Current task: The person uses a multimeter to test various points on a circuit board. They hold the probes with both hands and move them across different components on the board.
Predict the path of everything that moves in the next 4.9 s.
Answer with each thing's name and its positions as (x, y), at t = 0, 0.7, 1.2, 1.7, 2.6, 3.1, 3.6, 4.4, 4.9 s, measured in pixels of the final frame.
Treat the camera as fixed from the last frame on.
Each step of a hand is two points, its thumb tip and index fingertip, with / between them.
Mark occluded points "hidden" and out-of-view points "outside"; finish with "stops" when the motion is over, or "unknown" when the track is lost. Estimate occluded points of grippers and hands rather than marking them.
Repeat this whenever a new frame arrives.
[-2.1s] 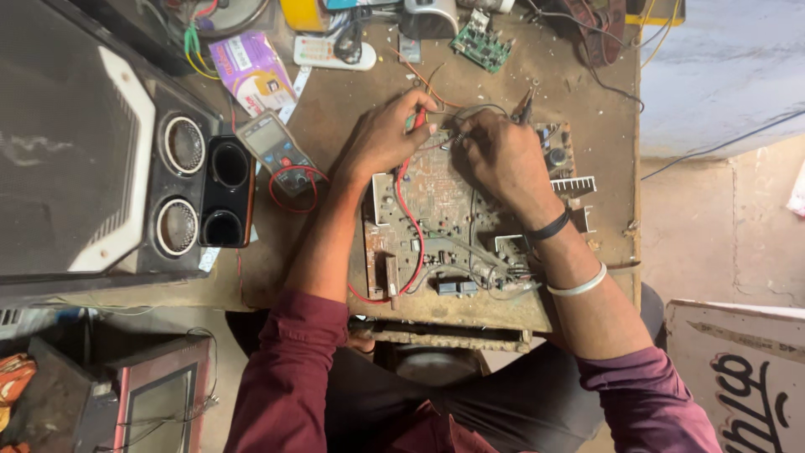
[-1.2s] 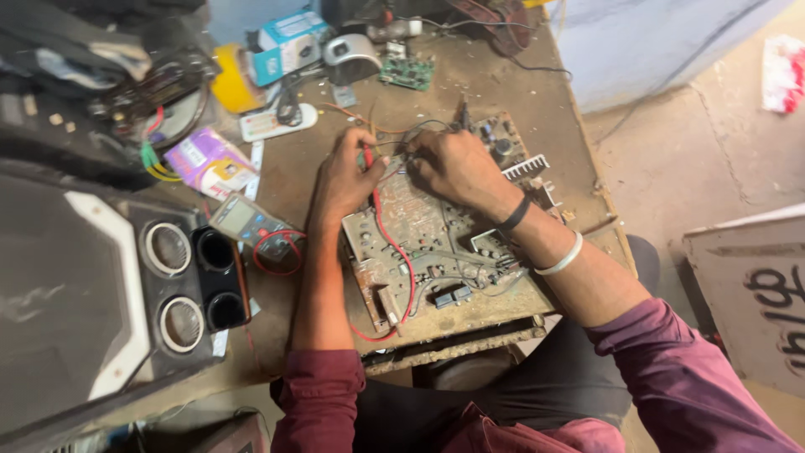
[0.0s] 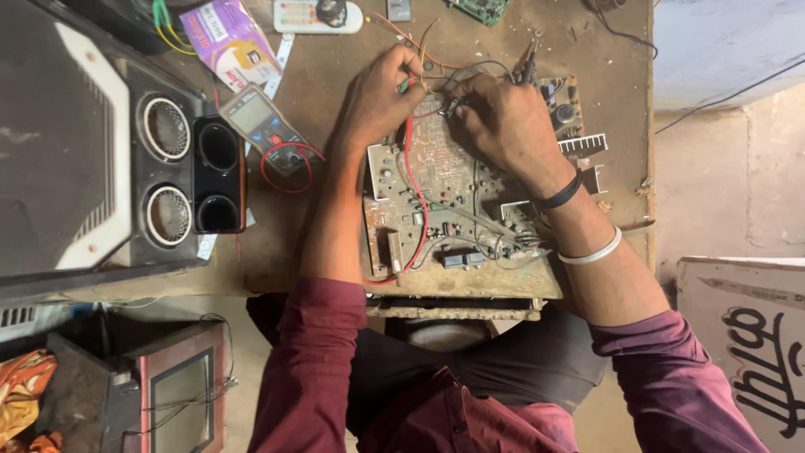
right hand: (459, 113)/(461, 93) (450, 125)/(451, 107) (440, 126)/(437, 109) (435, 126)/(428, 111) (443, 126)/(437, 108) (442, 123)/(439, 109) (443, 124)/(438, 108) (442, 123)/(438, 108) (442, 123)/(431, 114)

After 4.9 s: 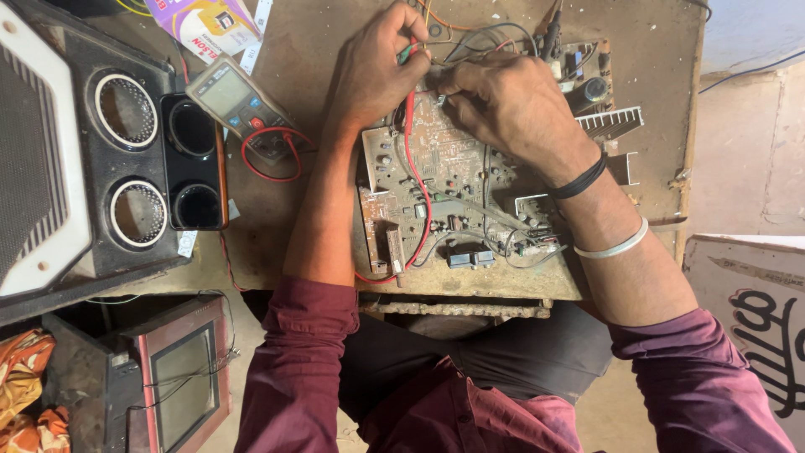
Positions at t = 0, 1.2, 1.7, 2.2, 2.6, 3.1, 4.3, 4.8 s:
right hand: (456, 99)/(443, 87) (456, 104)/(446, 85) (462, 99)/(453, 82) (473, 105)/(465, 85) (470, 115)/(463, 96) (479, 97)/outside (482, 95)/(468, 82) (477, 101)/(466, 83)

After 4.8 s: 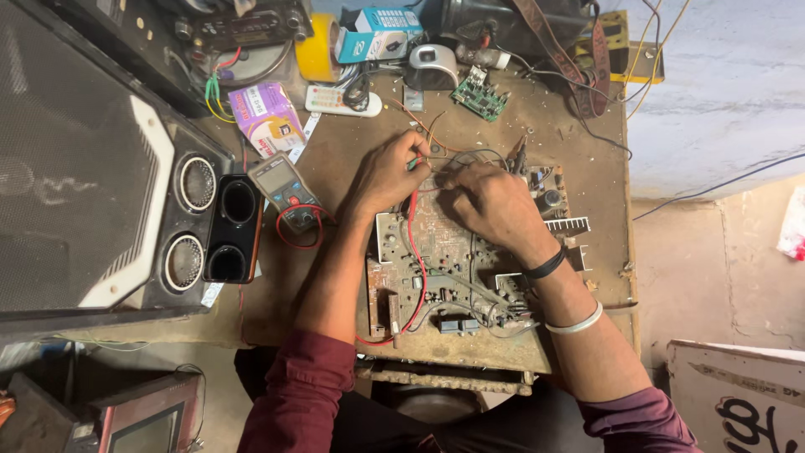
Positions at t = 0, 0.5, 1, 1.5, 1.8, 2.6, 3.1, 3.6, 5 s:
left hand: (426, 167)/(422, 151) (427, 167)/(423, 151) (427, 168)/(423, 152) (427, 168)/(423, 153) (433, 171)/(433, 155) (435, 187)/(432, 181) (429, 191)/(427, 186) (433, 192)/(429, 186) (427, 186)/(428, 179)
right hand: (461, 200)/(452, 187) (458, 197)/(452, 183) (455, 197)/(455, 180) (455, 195)/(458, 181) (463, 183)/(471, 171) (455, 191)/(456, 172) (455, 193)/(456, 180) (455, 194)/(453, 180) (450, 196)/(449, 184)

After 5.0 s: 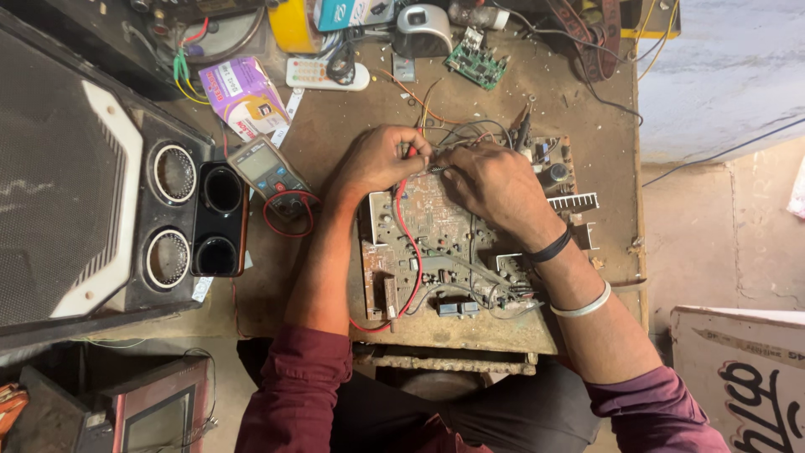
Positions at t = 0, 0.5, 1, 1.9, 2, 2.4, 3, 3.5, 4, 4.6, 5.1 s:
left hand: (423, 167)/(424, 158) (422, 171)/(425, 161) (426, 174)/(423, 166) (428, 181)/(425, 168) (427, 184)/(428, 169) (428, 182)/(429, 168) (425, 178)/(425, 169) (420, 177)/(418, 172) (414, 179)/(416, 173) (409, 176)/(413, 172) (415, 164)/(413, 158)

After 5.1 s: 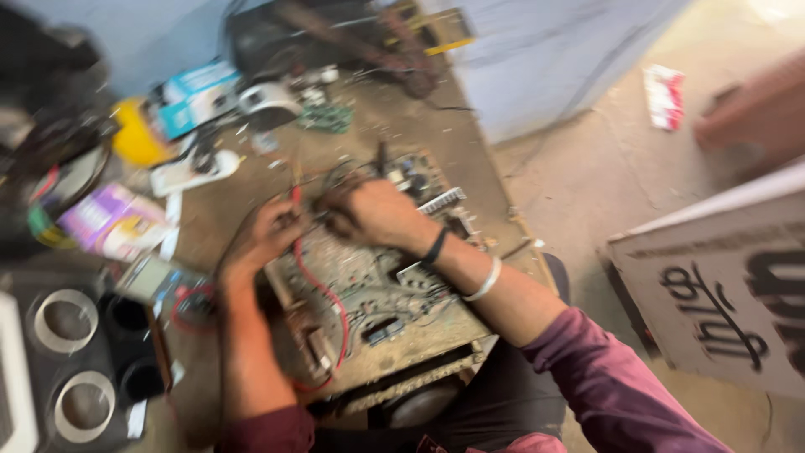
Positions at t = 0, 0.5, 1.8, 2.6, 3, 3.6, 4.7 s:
red multimeter probe: (297, 214) (280, 220) (280, 226) stops
left hand: (303, 226)/(301, 222) (298, 227)/(292, 222) (298, 234)/(286, 235) stops
right hand: (333, 222)/(320, 208) (319, 220)/(312, 211) (322, 229)/(310, 225) (314, 236)/(303, 230) (308, 236)/(303, 231) (315, 232)/(304, 227) (317, 231)/(311, 227)

